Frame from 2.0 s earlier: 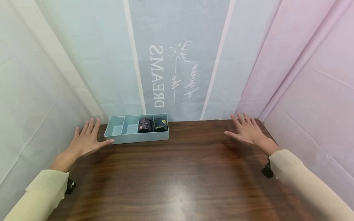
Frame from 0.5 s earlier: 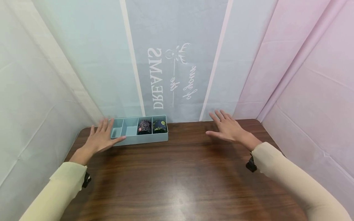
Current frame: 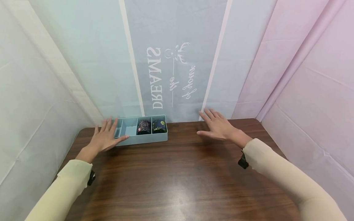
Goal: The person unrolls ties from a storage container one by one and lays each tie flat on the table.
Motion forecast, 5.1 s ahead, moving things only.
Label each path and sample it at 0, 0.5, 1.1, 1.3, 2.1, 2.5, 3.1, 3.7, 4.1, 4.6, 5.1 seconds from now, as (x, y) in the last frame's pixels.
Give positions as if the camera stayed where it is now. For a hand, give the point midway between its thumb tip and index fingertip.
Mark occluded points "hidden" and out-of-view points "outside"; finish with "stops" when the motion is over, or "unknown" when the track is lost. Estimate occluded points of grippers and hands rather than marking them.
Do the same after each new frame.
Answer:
right hand: (201, 122) (190, 122) (178, 122) (175, 122) (163, 122) (160, 123) (157, 124) (156, 125) (157, 125) (157, 122) (157, 119)

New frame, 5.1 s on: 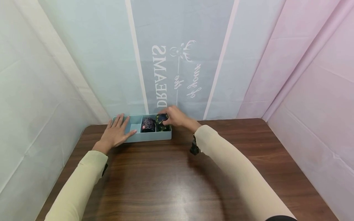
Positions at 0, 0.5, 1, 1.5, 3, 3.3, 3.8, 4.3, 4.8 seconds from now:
navy tie with yellow-green flowers: (162, 121) (163, 120) (164, 121) (165, 127) (167, 150) stops
right hand: (162, 118) (163, 116) (163, 117) (165, 123) (166, 146) (167, 147) stops

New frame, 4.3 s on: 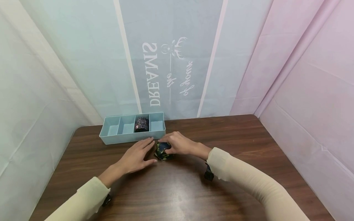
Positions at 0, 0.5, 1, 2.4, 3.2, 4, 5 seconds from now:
navy tie with yellow-green flowers: (163, 151) (163, 151) (165, 150) (172, 148) (173, 150) (173, 149) (176, 151)
left hand: (157, 152) (161, 153) (163, 155) (165, 153) (169, 153) stops
right hand: (162, 147) (163, 147) (166, 147) (175, 146) (175, 148) (173, 147) (183, 149)

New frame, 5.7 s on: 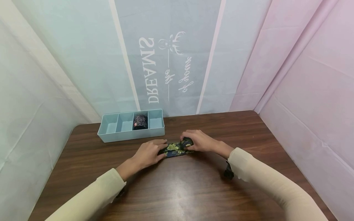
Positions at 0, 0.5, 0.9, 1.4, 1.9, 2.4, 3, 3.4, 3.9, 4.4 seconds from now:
navy tie with yellow-green flowers: (177, 149) (182, 148) (182, 149) (182, 150) (180, 150) (181, 151) (181, 150) (181, 150) (181, 150) (184, 150)
left hand: (169, 151) (180, 152) (180, 152) (178, 153) (175, 154) (173, 154) (170, 155) (170, 155) (174, 154) (184, 153)
right hand: (185, 146) (185, 147) (186, 148) (187, 148) (188, 148) (191, 149) (194, 148) stops

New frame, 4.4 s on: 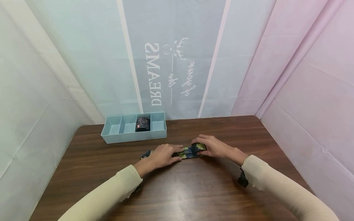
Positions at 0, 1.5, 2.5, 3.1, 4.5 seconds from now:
left hand: (186, 155) (182, 157) (176, 158) (176, 158) (187, 156)
right hand: (197, 150) (198, 151) (202, 152) stops

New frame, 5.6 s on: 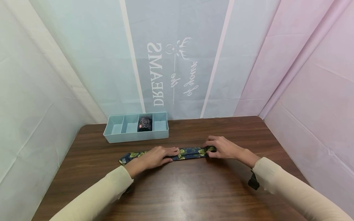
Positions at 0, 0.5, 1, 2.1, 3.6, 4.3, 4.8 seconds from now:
navy tie with yellow-green flowers: (182, 153) (178, 154) (174, 154) (159, 154) (165, 156) (167, 155) (164, 153)
left hand: (179, 157) (175, 157) (170, 158) (194, 157) (189, 157) (190, 157) (200, 156)
right hand: (208, 151) (209, 152) (210, 151) (208, 152) (218, 151) (225, 150) (228, 150)

